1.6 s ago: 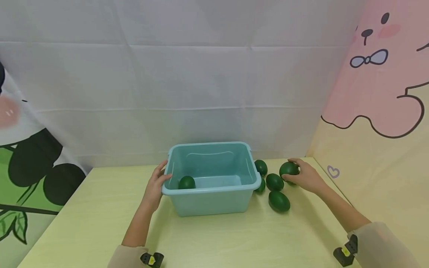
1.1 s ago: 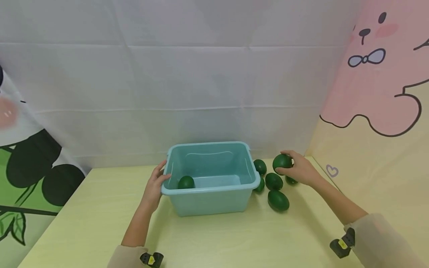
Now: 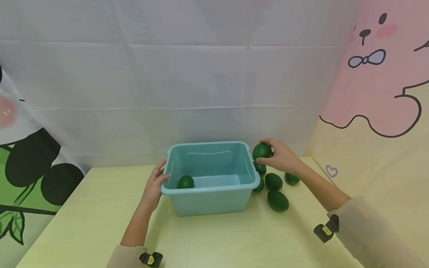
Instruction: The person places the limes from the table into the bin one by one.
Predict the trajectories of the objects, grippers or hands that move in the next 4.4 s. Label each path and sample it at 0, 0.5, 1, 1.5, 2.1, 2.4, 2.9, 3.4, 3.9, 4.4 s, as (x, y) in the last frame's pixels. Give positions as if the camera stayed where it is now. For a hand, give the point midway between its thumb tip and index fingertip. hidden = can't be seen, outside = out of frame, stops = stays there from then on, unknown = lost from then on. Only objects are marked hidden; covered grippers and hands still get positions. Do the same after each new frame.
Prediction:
green lime: (262, 153) (252, 153) (242, 153) (235, 155) (224, 159) (219, 161) (214, 166) (209, 169) (208, 171) (207, 185)
right hand: (252, 150) (241, 151) (231, 151) (224, 153) (212, 156) (209, 159) (204, 164) (200, 166) (199, 169) (199, 170)

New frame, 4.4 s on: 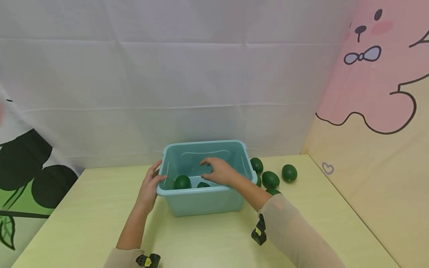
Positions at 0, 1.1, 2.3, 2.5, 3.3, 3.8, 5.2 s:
right hand: (195, 170) (200, 160) (225, 149) (229, 148) (256, 150) (270, 155) (287, 171)

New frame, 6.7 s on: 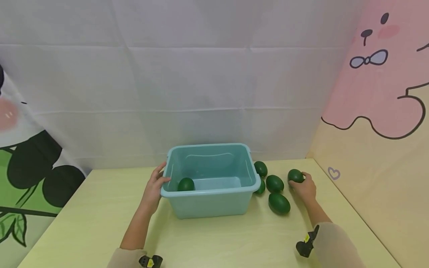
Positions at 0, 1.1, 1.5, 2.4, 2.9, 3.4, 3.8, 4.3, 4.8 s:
green lime: (296, 176) (300, 172) (301, 170) (295, 162) (288, 160) (286, 157) (281, 156) (272, 152) (263, 150)
right hand: (291, 177) (295, 172) (295, 170) (289, 162) (282, 161) (279, 158) (275, 157) (266, 154) (258, 152)

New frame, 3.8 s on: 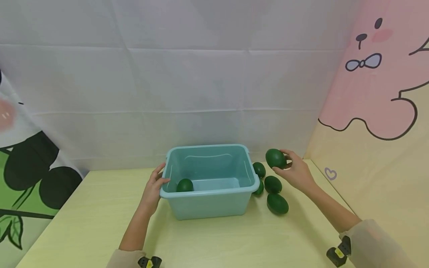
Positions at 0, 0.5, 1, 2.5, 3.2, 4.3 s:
green lime: (276, 159) (267, 156) (259, 153) (234, 151) (226, 154) (214, 158)
right hand: (271, 159) (262, 156) (255, 154) (229, 151) (220, 154) (208, 157)

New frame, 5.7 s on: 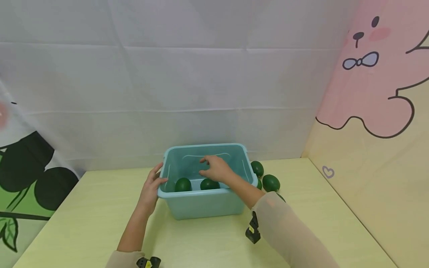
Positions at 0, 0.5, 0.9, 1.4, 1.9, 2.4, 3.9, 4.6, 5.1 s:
right hand: (194, 167) (199, 165) (204, 160) (211, 156) (219, 151) (231, 148) (256, 160) (263, 171) (268, 176)

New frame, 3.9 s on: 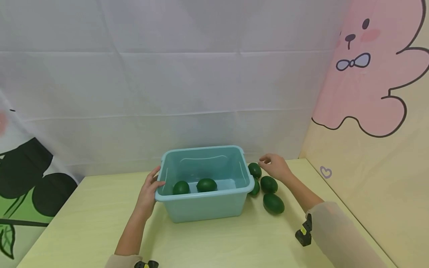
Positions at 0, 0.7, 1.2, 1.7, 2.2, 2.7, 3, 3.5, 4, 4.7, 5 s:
green lime: (269, 185) (269, 185) (271, 183) (275, 180) (276, 181) (277, 176) (276, 172) (273, 167) (266, 159) (257, 153) (252, 151)
right hand: (253, 161) (260, 172) (265, 177) (269, 180) (270, 181) (274, 176) (274, 173) (271, 168) (265, 162) (256, 156) (251, 154)

